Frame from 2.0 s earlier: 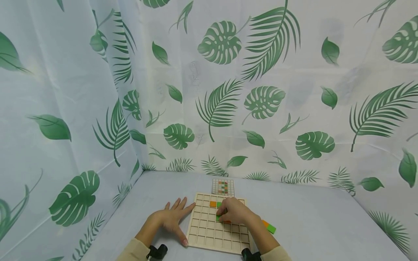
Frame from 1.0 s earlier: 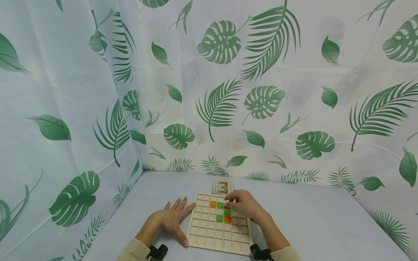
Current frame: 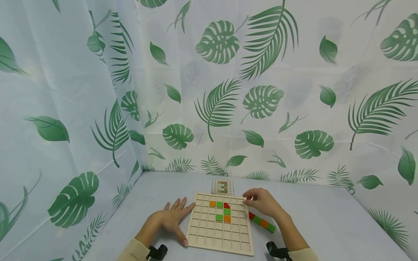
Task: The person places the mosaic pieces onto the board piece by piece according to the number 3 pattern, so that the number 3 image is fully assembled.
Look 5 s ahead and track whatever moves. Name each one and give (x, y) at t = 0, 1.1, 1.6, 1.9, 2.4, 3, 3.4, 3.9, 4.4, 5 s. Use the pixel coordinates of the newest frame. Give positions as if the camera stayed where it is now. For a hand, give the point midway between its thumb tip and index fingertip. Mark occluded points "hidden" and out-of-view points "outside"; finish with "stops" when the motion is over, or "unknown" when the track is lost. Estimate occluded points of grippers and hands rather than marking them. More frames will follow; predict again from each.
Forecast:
green square mosaic tile: (257, 220) (257, 220) (258, 221) (256, 219) (257, 217) (258, 214) (256, 205) (252, 200) (245, 201) (235, 203)
right hand: (250, 199) (258, 211) (261, 218) (262, 218) (263, 217) (264, 214) (262, 204) (257, 198) (251, 198) (241, 200)

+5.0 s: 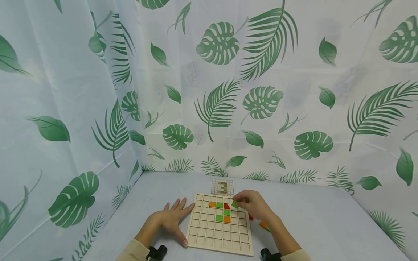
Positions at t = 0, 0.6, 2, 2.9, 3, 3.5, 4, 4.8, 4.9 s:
green square mosaic tile: (235, 204) (229, 209) (227, 219) (227, 224) stops
right hand: (241, 201) (235, 207) (232, 216) (232, 221) (233, 222) (233, 224) stops

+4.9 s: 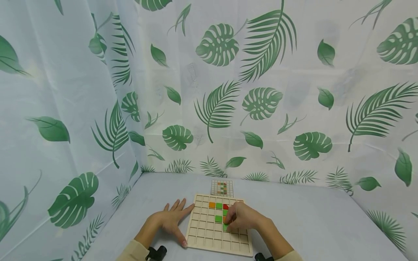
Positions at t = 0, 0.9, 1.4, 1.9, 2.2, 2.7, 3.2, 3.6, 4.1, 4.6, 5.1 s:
red quarter-circle mosaic tile: hidden hidden (251, 217) (251, 217) (251, 217) (251, 217) (250, 216) (250, 215) (252, 215) (250, 207) (246, 206)
right hand: (233, 227) (234, 216) (241, 203) (248, 202) (250, 203) (252, 207) (256, 214) (255, 216) (257, 216) (256, 208) (251, 206)

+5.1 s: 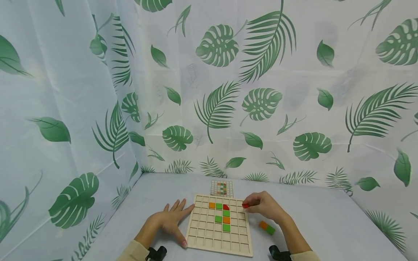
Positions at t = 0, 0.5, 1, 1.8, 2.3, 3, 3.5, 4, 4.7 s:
red quarter-circle mosaic tile: (246, 206) (242, 205) (238, 205) (234, 208) (233, 210) (230, 216) (228, 222) (226, 231) (225, 236)
right hand: (251, 206) (247, 206) (245, 204) (241, 205) (240, 208) (236, 212) (234, 219) (233, 228) (232, 233)

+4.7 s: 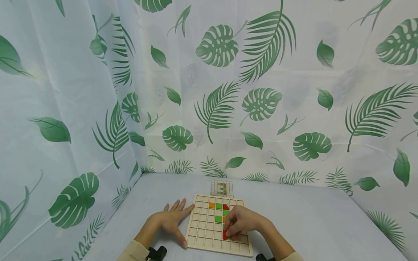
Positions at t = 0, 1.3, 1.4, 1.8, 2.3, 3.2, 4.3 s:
right hand: (232, 233) (232, 234) (233, 234) (232, 234) (232, 233) (233, 235) (242, 204)

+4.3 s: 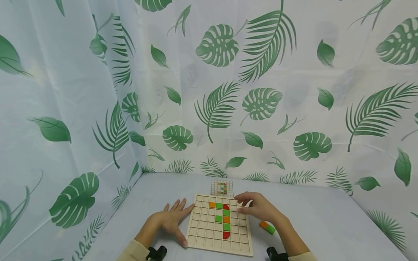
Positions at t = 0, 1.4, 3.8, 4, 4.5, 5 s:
green square mosaic tile: (271, 229) (271, 229) (268, 225) (268, 225) (264, 208) (255, 203)
right hand: (242, 203) (267, 211) (276, 225) (276, 224) (270, 209) (260, 200)

